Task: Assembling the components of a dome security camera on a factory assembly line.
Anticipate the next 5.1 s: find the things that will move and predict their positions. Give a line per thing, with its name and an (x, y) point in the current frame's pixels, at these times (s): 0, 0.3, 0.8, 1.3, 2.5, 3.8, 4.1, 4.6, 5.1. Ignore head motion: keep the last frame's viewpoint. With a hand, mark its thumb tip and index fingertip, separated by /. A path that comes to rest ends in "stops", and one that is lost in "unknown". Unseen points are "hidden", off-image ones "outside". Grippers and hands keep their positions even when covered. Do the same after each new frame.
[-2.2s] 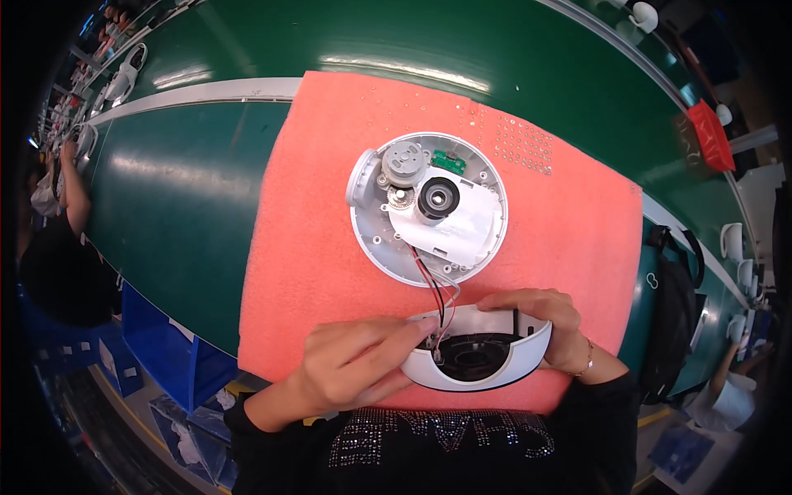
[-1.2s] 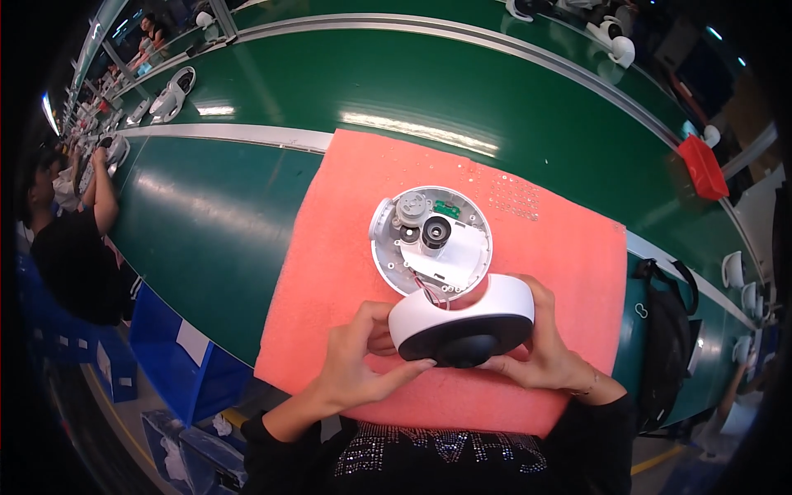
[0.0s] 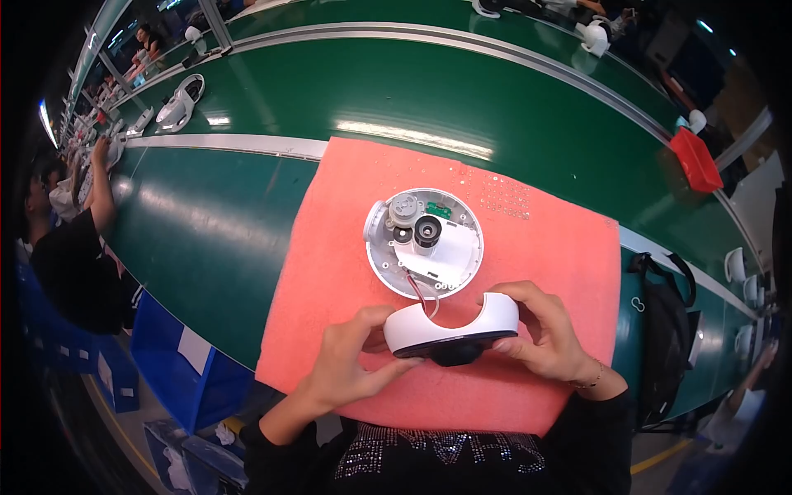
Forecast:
white dome cover with black face: (452, 329) (450, 336) (451, 339) (450, 339) (464, 341) (453, 348) (461, 355) (445, 356) (443, 366)
left hand: (415, 359)/(398, 313) (403, 352)/(390, 314) (399, 354)/(406, 314) (414, 366)/(399, 321) (431, 367)/(407, 328) (410, 362)/(404, 320) (413, 364)/(415, 323) (395, 349)/(388, 349) (376, 358)/(376, 357)
right hand: (485, 361)/(482, 296) (485, 362)/(487, 315) (482, 371)/(482, 325) (478, 358)/(484, 316) (484, 371)/(505, 295) (482, 379)/(496, 321) (489, 392)/(503, 332) (491, 374)/(478, 354) (495, 388)/(479, 360)

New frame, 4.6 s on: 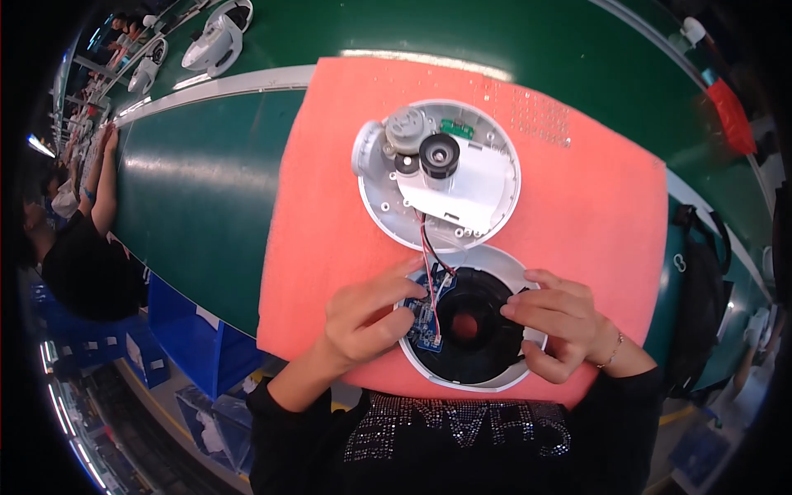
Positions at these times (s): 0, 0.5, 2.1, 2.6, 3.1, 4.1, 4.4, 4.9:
white camera base with lens: (438, 176) (438, 176) (438, 176) (389, 179) (442, 311) (407, 338) (403, 341) (393, 360)
white dome cover with black face: (470, 319) (468, 332) (466, 272) (498, 203) (486, 364) (423, 361) (416, 359) (409, 373)
left hand: (409, 310)/(400, 312) (388, 320)/(387, 320) (438, 316)/(389, 251) (405, 235)/(353, 164) (404, 359)/(403, 270) (374, 395)/(328, 373) (370, 395)/(325, 380) (370, 393)/(320, 378)
right hand: (523, 340)/(510, 319) (528, 361)/(511, 327) (493, 327)/(552, 214) (540, 279)/(523, 167) (501, 430)/(548, 334) (468, 324)/(518, 318) (466, 315)/(517, 310) (426, 427)/(406, 372)

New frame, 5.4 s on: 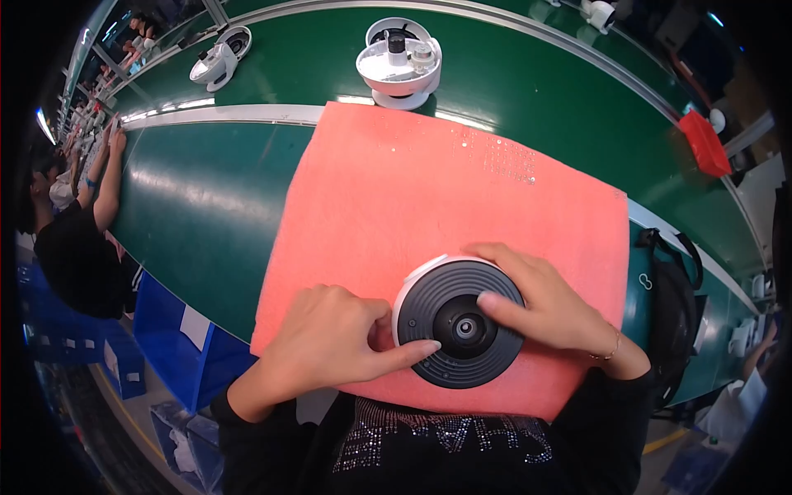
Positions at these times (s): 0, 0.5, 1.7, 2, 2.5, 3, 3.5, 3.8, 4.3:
white camera base with lens: (452, 312) (472, 275) (590, 48) (608, 51) (609, 93) (601, 123) (610, 130) (627, 138) (675, 158)
white dome cover with black face: (460, 324) (498, 365) (582, 47) (609, 52) (644, 78) (623, 107) (630, 114) (644, 122) (694, 149)
white camera base with lens: (398, 69) (398, 69) (398, 69) (398, 69) (398, 69) (512, 88) (411, 97) (391, 129) (370, 162)
white dome cover with black face: (398, 32) (398, 32) (398, 32) (398, 32) (398, 32) (398, 32) (525, 92) (513, 129) (540, 228)
left hand: (422, 351)/(376, 338) (444, 359)/(421, 243) (445, 40)/(478, 40) (468, 35)/(495, 41) (480, 57)/(459, 39) (494, 93)/(463, 83) (351, 58)/(377, 75) (331, 79)/(361, 94) (343, 98)/(373, 104)
right hand: (478, 303)/(470, 253) (473, 344)/(500, 236) (517, 106)/(619, 51) (546, 94)/(618, 53) (656, 101)/(606, 76) (620, 112)/(606, 129) (618, 120)/(612, 119) (639, 128)/(653, 162) (549, 270)/(557, 288)

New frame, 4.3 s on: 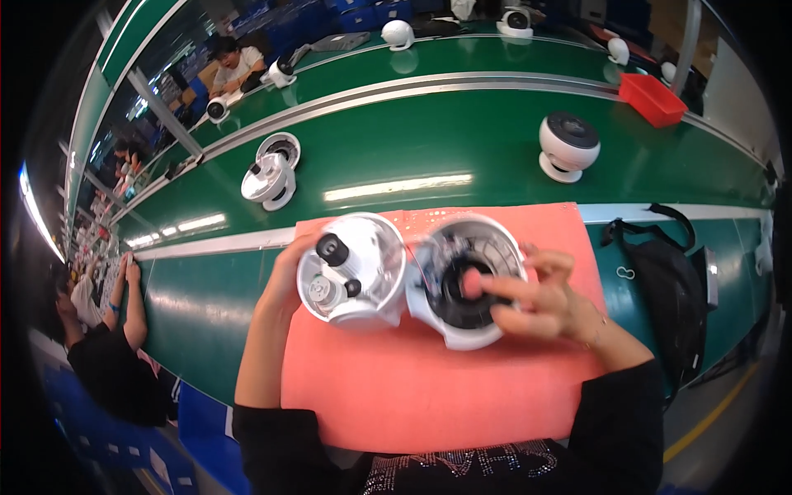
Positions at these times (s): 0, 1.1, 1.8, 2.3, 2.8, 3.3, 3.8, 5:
white camera base with lens: (351, 269) (417, 351) stops
white dome cover with black face: (468, 280) (476, 424) (474, 431) (474, 428) (464, 405) (475, 407) (485, 393) (457, 438)
left hand: (316, 230)/(340, 225) (411, 448)/(397, 407) (417, 455)/(408, 415) (417, 456)/(413, 411) (414, 439)/(391, 389) (421, 451)/(398, 421) (435, 442)/(409, 411) (405, 447)/(394, 428)
right hand: (500, 304)/(504, 315) (481, 434)/(479, 401) (469, 450)/(454, 407) (465, 458)/(459, 407) (482, 425)/(464, 365) (480, 443)/(477, 350) (474, 436)/(490, 331) (470, 452)/(444, 403)

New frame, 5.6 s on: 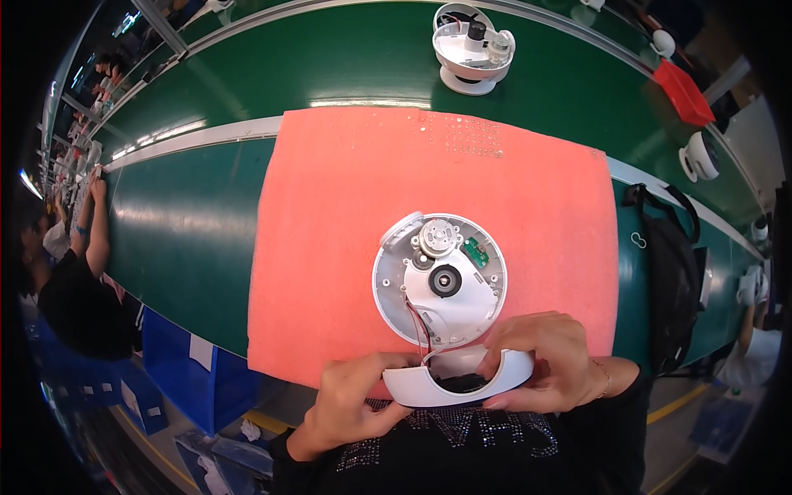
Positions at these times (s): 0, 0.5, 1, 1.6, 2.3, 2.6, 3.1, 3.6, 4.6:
white dome cover with black face: (458, 377) (447, 359) (455, 338) (388, 284) (342, 261) (344, 261) (477, 359) (450, 299) (434, 285)
white camera base with lens: (474, 58) (474, 58) (474, 58) (474, 58) (521, 64) (381, 121) (355, 172) stops
white dome cover with black face: (459, 22) (459, 22) (459, 22) (459, 22) (495, 17) (293, 114) (275, 169) stops
left hand: (416, 396)/(409, 363) (413, 391)/(391, 354) (375, 381)/(362, 322) (297, 310)/(343, 285) (296, 283)/(343, 267) (304, 288)/(354, 273) (448, 397)/(427, 348) (424, 349)/(383, 319) (402, 315)/(368, 302)
right hand: (482, 413)/(487, 352) (489, 381)/(478, 309) (475, 385)/(476, 281) (521, 178)/(525, 109) (549, 78)/(546, 69) (427, 113)/(416, 102) (485, 209)/(469, 161) (495, 305)/(495, 269) (465, 315)/(439, 274)

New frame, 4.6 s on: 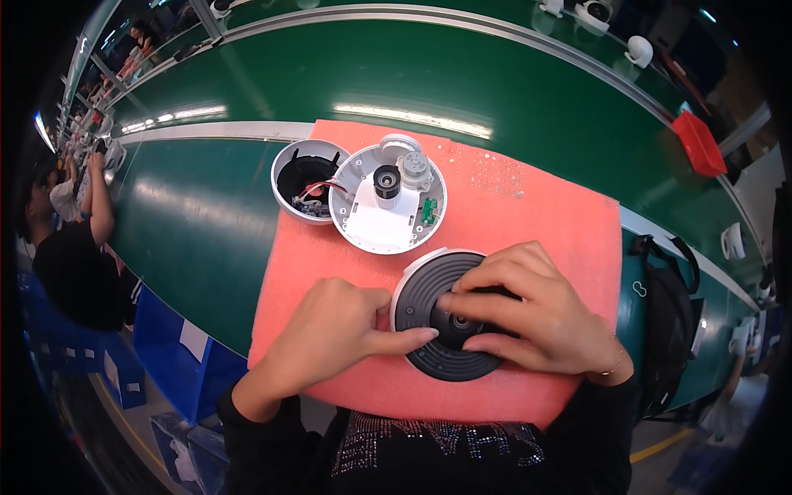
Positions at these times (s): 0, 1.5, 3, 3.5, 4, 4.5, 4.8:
white camera base with lens: (448, 303) (417, 98) (599, 141) stops
white dome cover with black face: (454, 317) (442, 200) (615, 122) stops
white camera base with lens: (387, 197) (387, 197) (387, 197) (404, 218) (446, 313) (443, 297) (452, 317)
white dome cover with black face: (308, 181) hidden (354, 311) (476, 222) (487, 365) (466, 337) (459, 331)
left hand: (413, 339)/(381, 322) (306, 226)/(349, 147) (415, 381)/(433, 356) (404, 238)/(382, 188) (396, 343)/(391, 310) (426, 374)/(389, 326) (420, 359)/(372, 335)
right hand: (476, 346)/(458, 306) (393, 273)/(453, 89) (339, 369)/(282, 352) (526, 226)/(513, 203) (526, 384)/(529, 333) (510, 325)/(527, 326) (498, 294)/(521, 312)

